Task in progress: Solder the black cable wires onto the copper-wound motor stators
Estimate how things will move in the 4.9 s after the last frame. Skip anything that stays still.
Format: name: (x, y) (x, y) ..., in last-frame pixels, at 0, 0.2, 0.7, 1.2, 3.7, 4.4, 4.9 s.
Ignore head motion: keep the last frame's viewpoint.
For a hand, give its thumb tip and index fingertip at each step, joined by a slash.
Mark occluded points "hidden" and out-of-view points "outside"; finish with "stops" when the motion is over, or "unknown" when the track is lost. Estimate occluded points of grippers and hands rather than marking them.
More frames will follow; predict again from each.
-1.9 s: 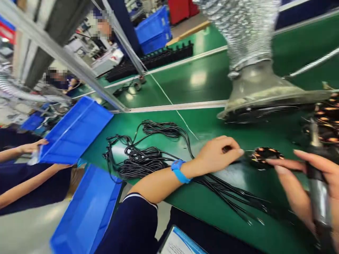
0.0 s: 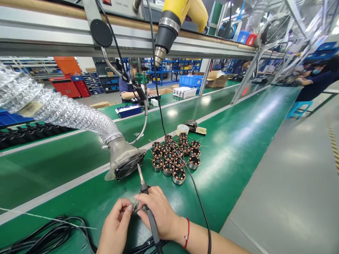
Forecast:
soldering iron: (149, 211) (151, 208) (151, 201) (154, 202) hidden hidden (153, 203)
copper-wound motor stator: (137, 208) (137, 205) (141, 196) stops
black cable: (50, 233) (44, 234) (19, 251) (16, 253) (37, 244) (34, 246) (28, 248)
thin silver solder wire: (50, 219) (50, 219) (50, 219) (50, 219) (69, 215) (68, 214) (69, 211)
left hand: (134, 204)/(133, 211) (133, 204)/(134, 210) (131, 211)/(136, 214) stops
right hand: (141, 211)/(134, 199) (143, 206)/(138, 194) (139, 209)/(140, 190) (141, 207)/(140, 188) unknown

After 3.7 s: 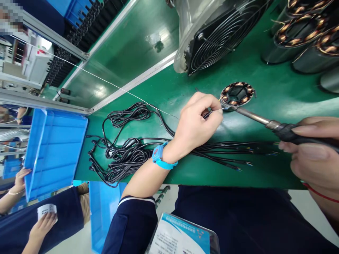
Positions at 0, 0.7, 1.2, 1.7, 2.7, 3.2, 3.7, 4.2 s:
soldering iron: hidden hidden (276, 106) (276, 100) (257, 115) (267, 112) (296, 114) (338, 136)
copper-wound motor stator: (237, 96) (237, 96) (234, 96) (234, 95) (235, 112) (234, 111) (206, 102) (146, 77)
thin silver solder wire: (146, 103) (143, 103) (140, 101) (111, 95) stops
left hand: (215, 112)/(218, 117) (216, 110)/(217, 116) (216, 110)/(217, 116) (227, 109)/(221, 99) (221, 103)/(216, 112) (221, 104)/(222, 114) (180, 88)/(191, 97) (200, 124)/(201, 126)

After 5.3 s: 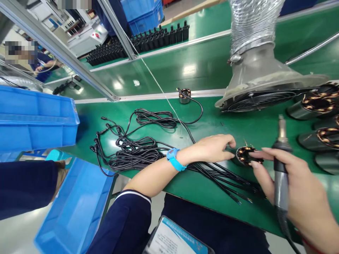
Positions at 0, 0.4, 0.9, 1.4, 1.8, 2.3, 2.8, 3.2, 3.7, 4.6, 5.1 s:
soldering iron: (281, 173) (269, 161) (263, 163) (263, 163) (264, 164) (276, 159) (319, 166) (320, 156) (292, 155) hidden hidden
copper-wound motor stator: (248, 156) (251, 154) (247, 156) (245, 156) (245, 157) (253, 150) (262, 146) (263, 144) (259, 143) (258, 146) (258, 146)
black cable: (191, 136) (192, 138) (193, 133) (191, 132) (191, 132) (195, 133) (200, 132) (201, 130) (203, 131) (190, 136) (192, 137)
thin silver solder wire: (169, 104) (169, 104) (169, 104) (169, 104) (169, 104) (169, 104) (169, 104) (169, 104) (169, 104) (165, 111) (169, 113)
left hand: (233, 156)/(233, 151) (233, 155)/(229, 155) (244, 150)/(238, 158) (234, 144)/(229, 152) (226, 143)/(222, 149) (242, 144)/(234, 148) (247, 154)/(237, 153) (254, 152)/(237, 149) (268, 145)/(240, 145) (232, 143)/(229, 145) (232, 143)/(230, 145)
right hand: (252, 164)/(256, 150) (238, 158)/(254, 141) (237, 162)/(239, 142) (239, 163)/(245, 143) (241, 165)/(243, 145) (252, 161)/(262, 137) (275, 158)/(305, 136) (279, 146)/(292, 129) (255, 151)/(269, 133) unknown

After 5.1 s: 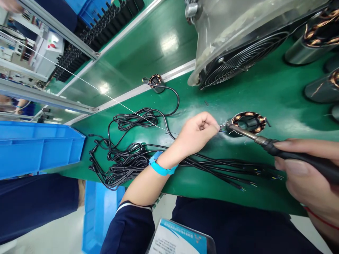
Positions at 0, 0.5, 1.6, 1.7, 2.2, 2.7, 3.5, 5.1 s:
soldering iron: hidden (294, 157) (291, 157) (290, 157) (296, 155) (297, 139) (277, 134) hidden
thin silver solder wire: (138, 115) (140, 115) (140, 115) (140, 115) (141, 115) (138, 114) (139, 107) (150, 118)
left hand: (218, 127)/(215, 130) (218, 125)/(215, 128) (217, 125)/(215, 129) (217, 125)/(215, 128) (217, 124)/(215, 128) (218, 124)/(215, 127) (226, 129)/(221, 133) (220, 132)/(218, 137)

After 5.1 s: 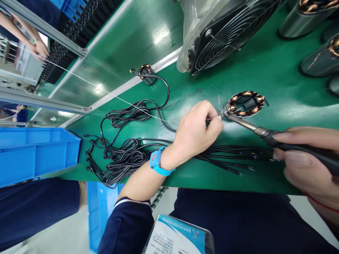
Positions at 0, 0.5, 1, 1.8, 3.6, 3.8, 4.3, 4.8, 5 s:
soldering iron: hidden (296, 140) (293, 115) (269, 118) (300, 154) (295, 153) (302, 150) (303, 108) (277, 111)
thin silver solder wire: (139, 109) (139, 111) (139, 111) (145, 97) (145, 107) stops
left hand: (214, 117)/(212, 123) (215, 116)/(212, 123) (216, 115)/(212, 121) (225, 118)/(225, 122) (218, 119)/(218, 125) stops

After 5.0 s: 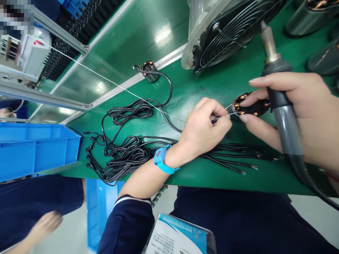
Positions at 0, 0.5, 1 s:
soldering iron: (283, 107) (265, 111) (273, 114)
copper-wound motor stator: (250, 105) (241, 109) (247, 113)
thin silver solder wire: (148, 103) (134, 108) (134, 108)
left hand: (223, 117)/(223, 121) (223, 112)/(218, 122) (238, 107)/(222, 113)
right hand: (241, 117)/(243, 84) (233, 119)/(235, 88) (238, 121)/(239, 89)

